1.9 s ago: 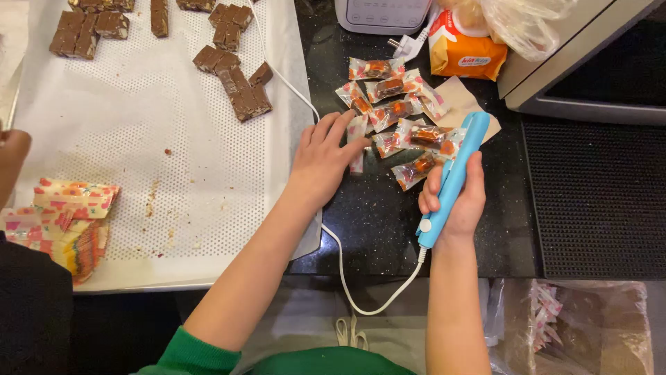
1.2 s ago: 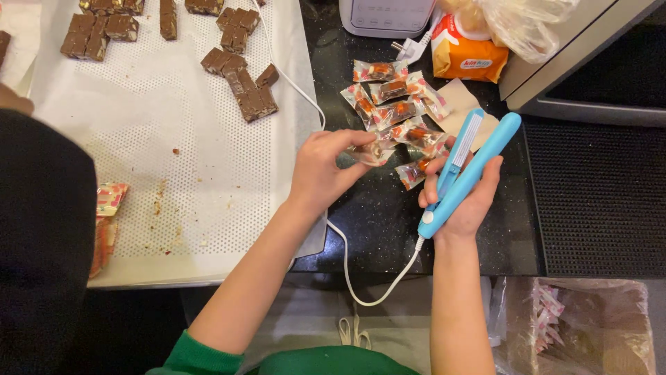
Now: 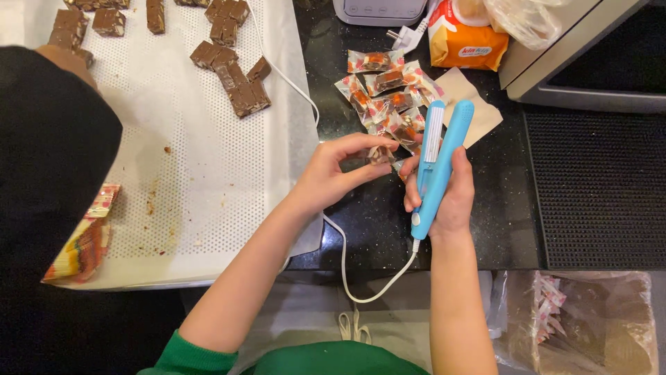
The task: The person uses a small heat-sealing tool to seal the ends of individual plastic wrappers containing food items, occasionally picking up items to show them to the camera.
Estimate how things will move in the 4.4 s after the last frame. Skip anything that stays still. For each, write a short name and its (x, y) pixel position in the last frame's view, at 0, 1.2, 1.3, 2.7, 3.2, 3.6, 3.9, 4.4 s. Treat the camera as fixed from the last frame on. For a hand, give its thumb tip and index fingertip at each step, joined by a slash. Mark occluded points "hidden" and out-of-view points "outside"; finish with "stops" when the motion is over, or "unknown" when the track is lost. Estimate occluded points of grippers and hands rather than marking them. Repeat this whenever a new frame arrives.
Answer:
light blue handheld heat sealer: (439, 169) (453, 167) (450, 166) (421, 169) (435, 168) (436, 168) (428, 173) (397, 193)
chocolate in clear patterned wrapper: (381, 155) (381, 166) (377, 169) (371, 179) (374, 187) (375, 187) (370, 185) (353, 187)
left hand: (392, 173)/(394, 141) (396, 185)/(393, 156) (392, 177)/(397, 161) (386, 173)/(388, 176) (392, 185)/(388, 173) (393, 177)/(388, 176) (385, 174)/(384, 173) (374, 172)/(370, 174)
right hand: (462, 149)/(413, 138) (424, 174)/(435, 137) (419, 172)/(431, 137) (391, 175)/(406, 143) (401, 175)/(419, 141) (402, 176)/(419, 141) (403, 171)/(406, 151) (389, 176)/(377, 172)

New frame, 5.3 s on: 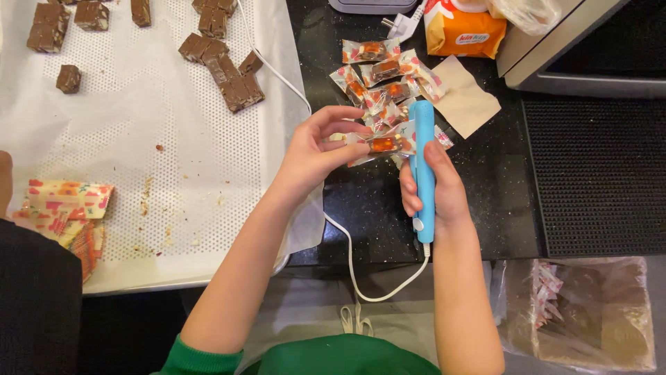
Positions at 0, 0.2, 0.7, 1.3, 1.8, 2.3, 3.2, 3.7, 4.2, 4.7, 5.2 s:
light blue handheld heat sealer: (424, 172) (424, 173) (415, 177) (411, 178) (405, 181) (406, 180) (414, 179) (444, 168) (444, 166) (439, 168) (434, 169)
chocolate in clear patterned wrapper: (384, 144) (384, 148) (377, 154) (371, 157) (364, 158) (366, 158) (377, 155) (377, 141) (479, 90) stops
chocolate in clear patterned wrapper: (329, 123) (329, 123) (329, 123) (329, 123) (329, 123) (329, 123) (329, 123) (336, 128) (340, 133) (359, 121) (363, 141)
left hand: (370, 153)/(363, 114) (368, 150)/(361, 115) (380, 156)/(374, 116) (370, 152)/(371, 120) (378, 156)/(374, 127) (383, 159)/(377, 128) (374, 158)/(375, 130) (374, 152)/(370, 124) (321, 151)/(345, 130) (353, 133)/(360, 120) (367, 148)/(365, 148)
right hand: (429, 147)/(410, 136) (428, 149)/(409, 141) (416, 150)/(397, 134) (410, 153)/(395, 138) (400, 157)/(386, 150) (401, 155)/(387, 150) (414, 151)/(397, 142) (466, 140)/(415, 139) (467, 139)/(418, 137) (461, 141)/(413, 139) (452, 142)/(408, 141)

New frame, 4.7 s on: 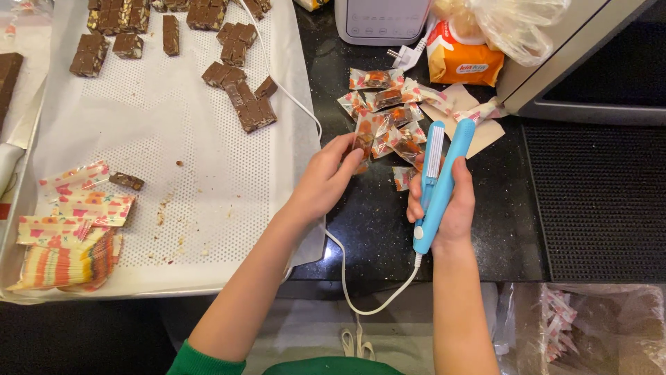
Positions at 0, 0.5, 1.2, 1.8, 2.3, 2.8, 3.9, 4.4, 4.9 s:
light blue handheld heat sealer: (441, 185) (436, 186) (429, 184) (431, 184) (426, 185) (398, 203) (422, 192) (418, 194) (414, 192)
chocolate in clear patterned wrapper: (364, 140) (368, 158) (374, 186) (379, 196) (370, 189) (356, 190) (381, 167) (374, 171) (371, 168)
left hand: (359, 151)/(366, 139) (372, 165)/(370, 165) (388, 185)/(389, 179) (396, 187)/(390, 193) (387, 173)/(385, 177) (374, 185)/(372, 185) (372, 171)/(373, 146) (386, 179)/(384, 156) (378, 177)/(377, 152)
right hand: (461, 160)/(417, 157) (453, 161)/(412, 160) (405, 180)/(408, 158) (400, 183)/(414, 159) (398, 185)/(404, 161) (392, 184)/(375, 182) (428, 167)/(412, 159) (419, 167)/(407, 150) (421, 166)/(399, 166)

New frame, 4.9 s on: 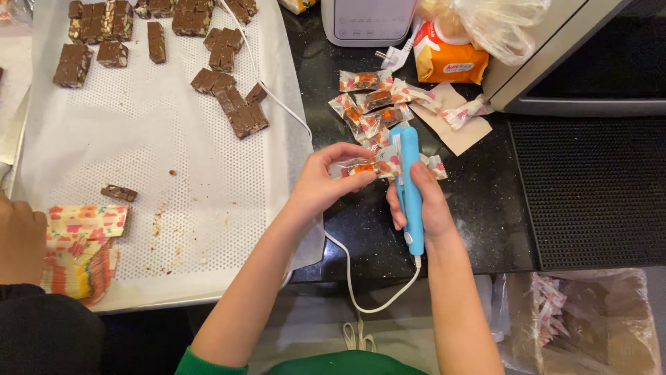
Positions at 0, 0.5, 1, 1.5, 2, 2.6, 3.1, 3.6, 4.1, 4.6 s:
light blue handheld heat sealer: (409, 190) (410, 191) (422, 189) (421, 191) (427, 188) stops
chocolate in clear patterned wrapper: (366, 169) (367, 172) (386, 165) (386, 167) (375, 161) (367, 166) (374, 173) (378, 200) stops
chocolate in clear patterned wrapper: hidden hidden hidden hidden hidden hidden (340, 143) (340, 143) (340, 143) (331, 122)
left hand: (374, 177)/(371, 152) (377, 178)/(375, 155) (371, 167)/(369, 147) (367, 165)/(365, 149) (361, 164)/(359, 141) (365, 181)/(363, 128) (376, 187)/(372, 124) (383, 197)/(378, 142) (330, 169)/(347, 150) (331, 139)/(326, 128)
right hand: (414, 164)/(393, 165) (411, 166)/(398, 155) (428, 165)/(414, 150) (428, 165)/(411, 152) (442, 158)/(403, 163) (442, 158)/(398, 164) (446, 157)/(399, 163) (452, 158)/(403, 162) (451, 156)/(401, 160) (448, 153)/(400, 158)

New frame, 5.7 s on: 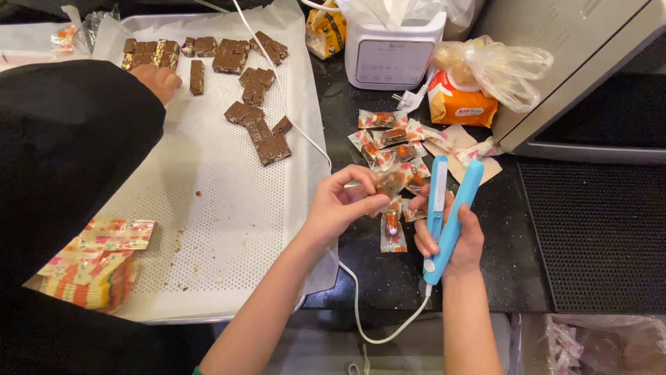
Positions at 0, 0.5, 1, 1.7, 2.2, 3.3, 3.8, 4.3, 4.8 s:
light blue handheld heat sealer: (448, 220) (456, 220) (450, 218) (445, 221) (450, 223) (437, 213) (416, 171) (409, 141) (401, 166)
chocolate in clear patterned wrapper: (391, 181) (393, 182) (380, 195) (382, 196) (386, 196) (383, 213) (369, 183) (358, 156) (358, 154)
left hand: (387, 201)/(372, 192) (393, 203)/(389, 170) (392, 205)/(388, 168) (389, 206)/(382, 171) (393, 208)/(387, 174) (397, 203)/(392, 200) (380, 166)/(367, 142) (366, 142)/(350, 125) (365, 145)/(348, 125)
right hand: (465, 207)/(423, 188) (477, 215)/(428, 191) (458, 218)/(429, 190) (441, 222)/(422, 196) (448, 223)/(428, 196) (408, 220)/(418, 188) (388, 173)/(403, 150) (381, 145)/(390, 121) (384, 151)/(377, 151)

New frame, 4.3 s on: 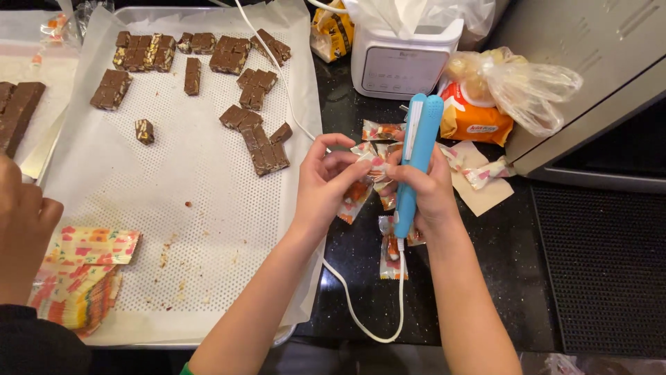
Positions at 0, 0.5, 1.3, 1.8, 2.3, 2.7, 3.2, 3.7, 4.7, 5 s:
light blue handheld heat sealer: (416, 165) (406, 192) (411, 195) (410, 195) (444, 179) (449, 175) (454, 172) (446, 177) (430, 178) (419, 186)
chocolate in clear patterned wrapper: (360, 185) (360, 185) (362, 182) (363, 178) (397, 160) (405, 151) (411, 144) hidden hidden hidden
chocolate in clear patterned wrapper: hidden hidden hidden hidden hidden (339, 182) (343, 154) (348, 157) (356, 169) (354, 172)
left hand: (369, 165)/(353, 145) (368, 168)/(351, 145) (370, 177)/(350, 144) (375, 181)/(356, 148) (358, 157)/(359, 150) (343, 196)/(332, 168) (346, 154)/(342, 137) (351, 162)/(344, 150) (370, 174)/(354, 148) (370, 176)/(360, 153)
right hand: (386, 168)/(397, 140) (388, 176)/(381, 172) (391, 177)/(383, 173) (391, 175)/(383, 171) (442, 154)/(428, 144) (450, 148)/(433, 133) (452, 142)/(443, 130) (457, 154)/(415, 145) (436, 164)/(400, 153) (417, 177)/(390, 162)

